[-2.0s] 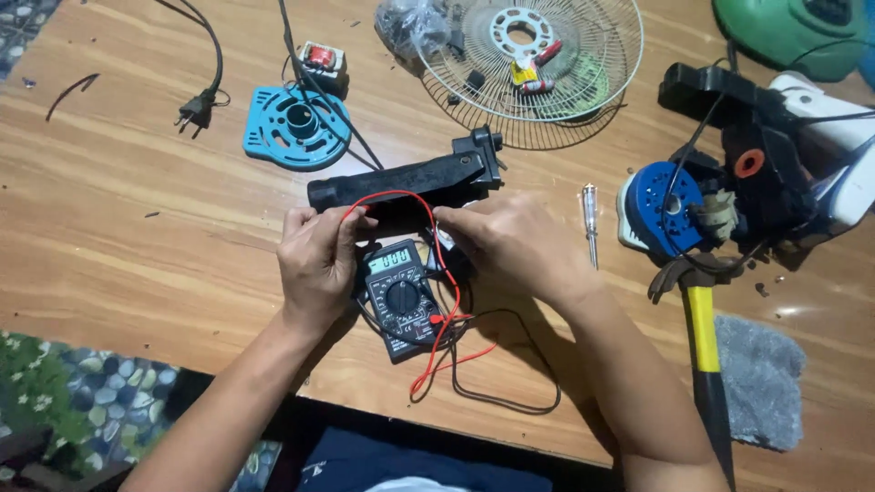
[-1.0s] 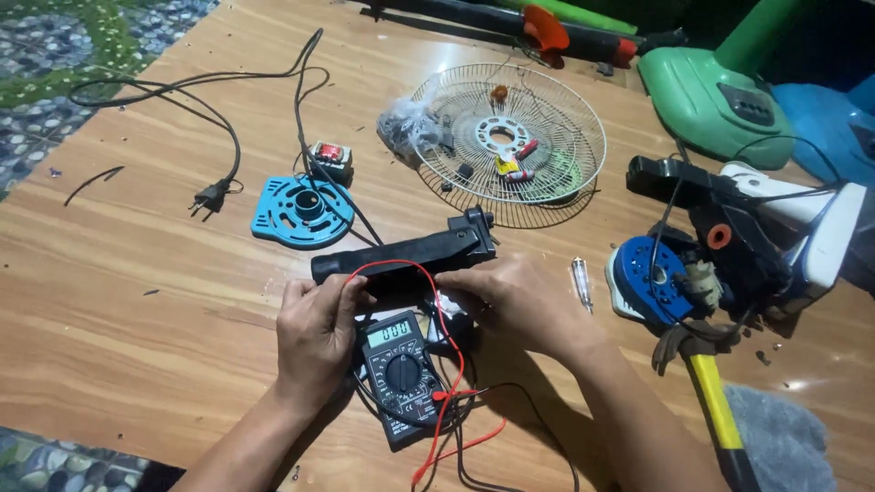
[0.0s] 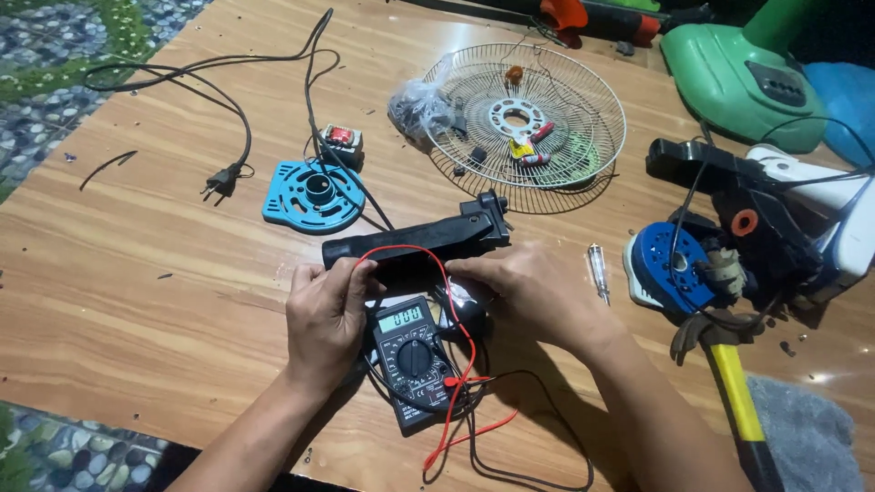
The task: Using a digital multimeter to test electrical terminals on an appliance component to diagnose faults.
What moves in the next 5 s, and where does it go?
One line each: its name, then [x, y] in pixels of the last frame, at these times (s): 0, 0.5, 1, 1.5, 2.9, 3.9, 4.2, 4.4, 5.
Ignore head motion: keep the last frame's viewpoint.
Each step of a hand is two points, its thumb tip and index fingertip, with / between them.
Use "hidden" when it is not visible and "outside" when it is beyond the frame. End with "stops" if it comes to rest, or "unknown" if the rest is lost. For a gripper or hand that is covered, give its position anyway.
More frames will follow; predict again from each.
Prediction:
right hand: [478, 287]/[452, 276] [478, 289]/[452, 276] [475, 288]/[451, 279] [473, 278]/[447, 274] [471, 271]/[451, 267] stops

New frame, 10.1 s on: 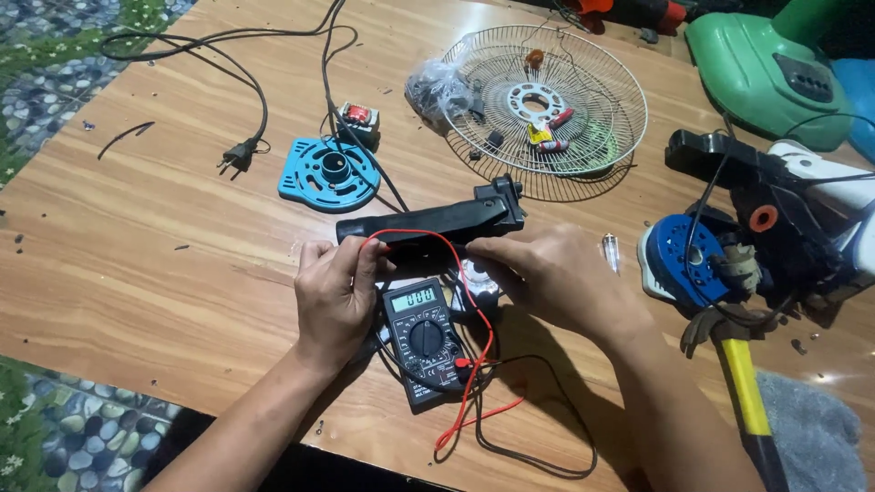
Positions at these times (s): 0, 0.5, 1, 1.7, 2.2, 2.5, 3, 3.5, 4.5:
red multimeter probe: [381, 247] [394, 251] stops

